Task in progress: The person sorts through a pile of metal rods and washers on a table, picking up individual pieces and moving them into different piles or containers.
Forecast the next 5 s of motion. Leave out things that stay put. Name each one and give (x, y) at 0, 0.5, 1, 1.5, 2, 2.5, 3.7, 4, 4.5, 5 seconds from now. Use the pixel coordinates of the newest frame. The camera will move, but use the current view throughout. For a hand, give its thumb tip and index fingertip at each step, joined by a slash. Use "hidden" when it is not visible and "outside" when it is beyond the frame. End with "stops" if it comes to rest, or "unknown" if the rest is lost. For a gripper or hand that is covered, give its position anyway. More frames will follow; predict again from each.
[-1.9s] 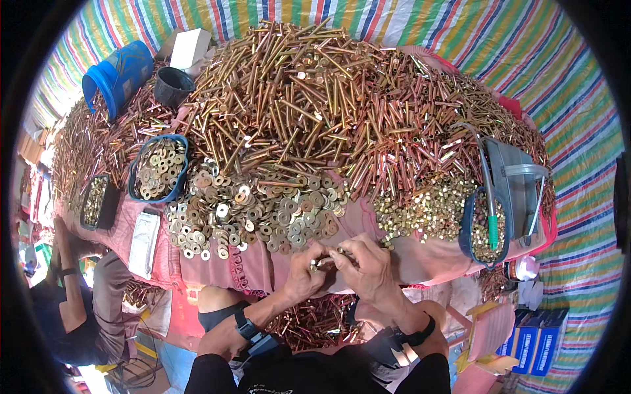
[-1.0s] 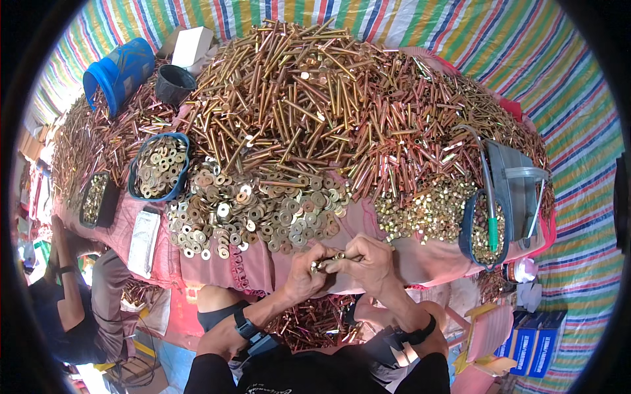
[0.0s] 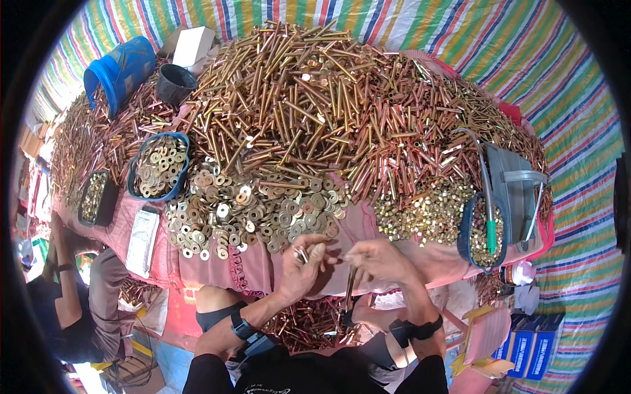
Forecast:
bunch of brass-colored bolts: (303, 256) (320, 268) (323, 262) (317, 264) (321, 262) (321, 263) (325, 268) (323, 270) (317, 265) (317, 265)
left hand: (324, 247)/(324, 239) (325, 264)/(336, 240) (327, 257)/(339, 233) (334, 259)/(334, 234) (330, 257)/(337, 234) (323, 258)/(326, 226) (325, 267)/(340, 237) (326, 262)/(332, 237) (325, 261)/(326, 232) (327, 261)/(330, 235)
right hand: (349, 254)/(347, 253) (339, 232)/(339, 223) (350, 231)/(348, 231) (344, 238)/(339, 225) (336, 245)/(332, 243) (365, 208)/(362, 199) (345, 243)/(354, 225) (331, 257)/(332, 244) (387, 233)/(388, 227) (382, 230)/(383, 226)

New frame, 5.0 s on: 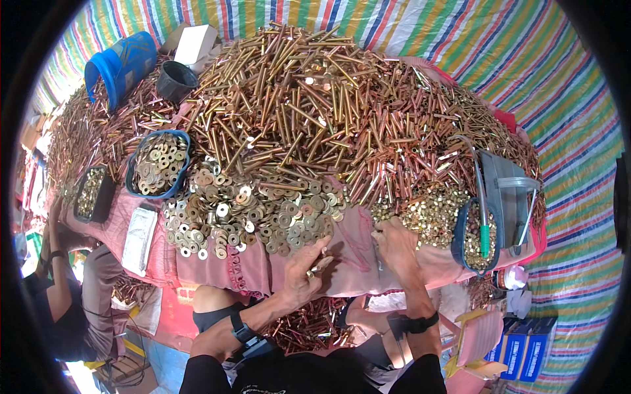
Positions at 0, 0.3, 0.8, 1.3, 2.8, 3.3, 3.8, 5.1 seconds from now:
bunch of brass-colored bolts: (315, 266) (319, 267) (319, 269) (320, 269) (298, 254) (308, 259) (323, 263) (329, 257)
assembled sleeve anchor bolt: hidden hidden (329, 254) (333, 256) (344, 285) hidden hidden hidden
left hand: (324, 262)/(329, 237) (321, 268)/(330, 238) (318, 272)/(326, 237) (316, 271)/(330, 243) (318, 247)/(324, 241) (323, 250)/(322, 233) (329, 254)/(334, 226) (334, 254)/(336, 231)
right hand: (378, 233)/(380, 229) (352, 249)/(344, 239) (338, 258)/(334, 241) (333, 256)/(331, 243) (334, 257)/(346, 259) (337, 238)/(337, 227) (334, 249)/(334, 255) (352, 232)/(360, 207)

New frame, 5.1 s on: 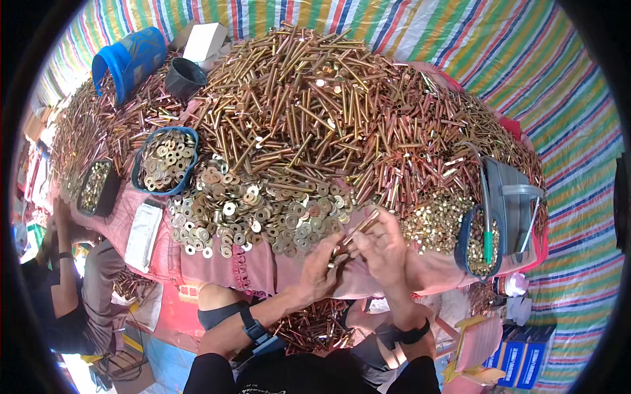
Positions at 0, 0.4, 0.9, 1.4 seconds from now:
right hand: (359, 235)/(367, 210) (339, 253)/(344, 229) (371, 207)/(373, 199) (367, 208)/(368, 204)

